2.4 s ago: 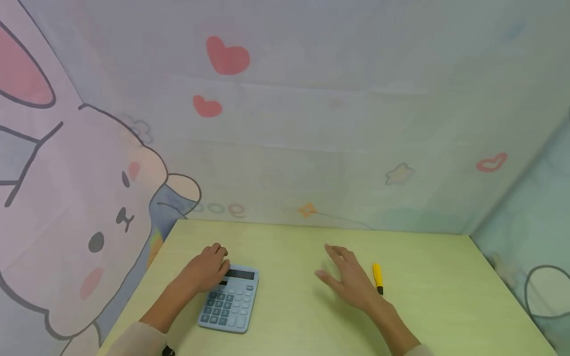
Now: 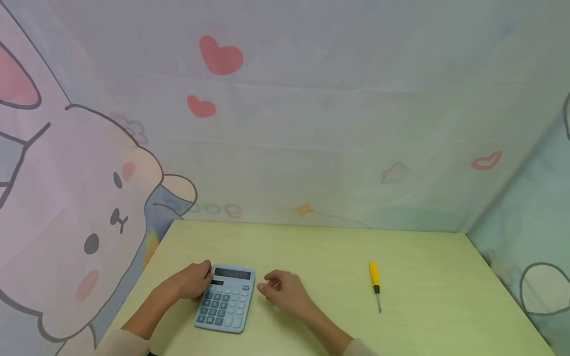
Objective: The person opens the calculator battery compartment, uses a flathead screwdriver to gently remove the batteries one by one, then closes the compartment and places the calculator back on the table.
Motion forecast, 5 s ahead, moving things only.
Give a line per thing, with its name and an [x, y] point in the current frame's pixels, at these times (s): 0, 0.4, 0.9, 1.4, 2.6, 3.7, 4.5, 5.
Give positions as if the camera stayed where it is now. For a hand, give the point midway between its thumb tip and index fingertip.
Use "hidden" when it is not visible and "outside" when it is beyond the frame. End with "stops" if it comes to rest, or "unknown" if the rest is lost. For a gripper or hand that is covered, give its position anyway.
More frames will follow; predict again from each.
light blue calculator: [226, 298] [226, 298] [226, 298] [226, 297] [240, 286] [270, 269] [290, 269] [300, 271]
left hand: [215, 271] [214, 273] [214, 274] [214, 273] [228, 261] [252, 247] [270, 249] [279, 250]
right hand: [261, 275] [257, 282] [253, 284] [248, 287] [262, 277] [290, 258] [307, 258] [315, 258]

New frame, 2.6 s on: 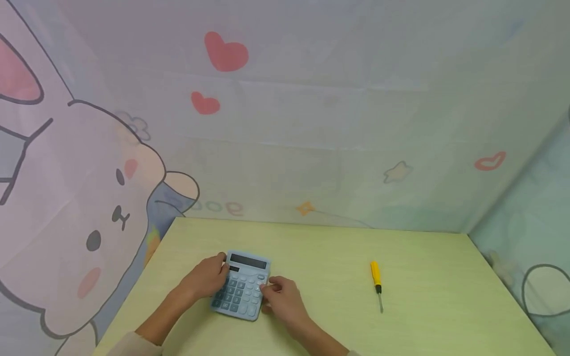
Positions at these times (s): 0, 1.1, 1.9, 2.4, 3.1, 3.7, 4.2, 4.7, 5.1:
light blue calculator: [242, 285] [273, 267] [293, 268] [303, 270] [310, 271] [312, 273] [313, 268] [313, 264] [313, 261]
left hand: [230, 260] [254, 246] [272, 248] [281, 249] [289, 251] [291, 252] [290, 245] [289, 242] [290, 240]
right hand: [263, 276] [292, 257] [309, 257] [317, 257] [324, 259] [325, 260] [329, 252] [332, 248] [332, 246]

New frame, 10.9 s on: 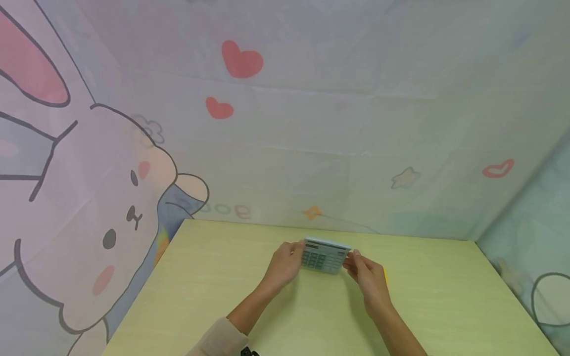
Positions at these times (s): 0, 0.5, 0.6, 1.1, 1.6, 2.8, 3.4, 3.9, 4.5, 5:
left hand: [301, 246] [295, 248] [295, 248] [299, 239] [300, 240] [300, 242] [301, 245] [302, 247] [303, 251] [302, 257]
right hand: [344, 249] [344, 249] [345, 250] [343, 251] [342, 251] [341, 253] [341, 256] [339, 256] [339, 259] [339, 261]

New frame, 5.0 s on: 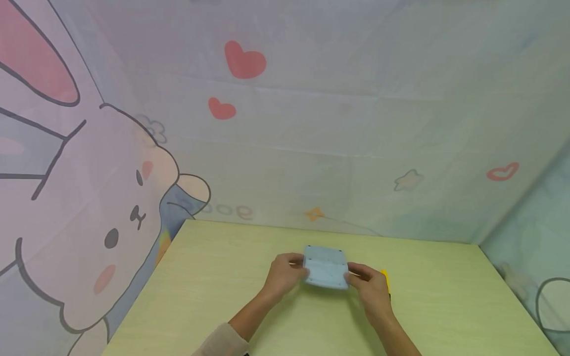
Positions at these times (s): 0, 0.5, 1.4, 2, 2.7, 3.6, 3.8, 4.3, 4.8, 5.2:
left hand: [304, 259] [304, 261] [304, 267] [304, 269] [305, 270] [306, 262] [308, 263] [315, 264] [317, 265] [319, 267]
right hand: [341, 263] [339, 266] [338, 272] [338, 273] [338, 273] [335, 268] [332, 268] [325, 268] [322, 269] [320, 270]

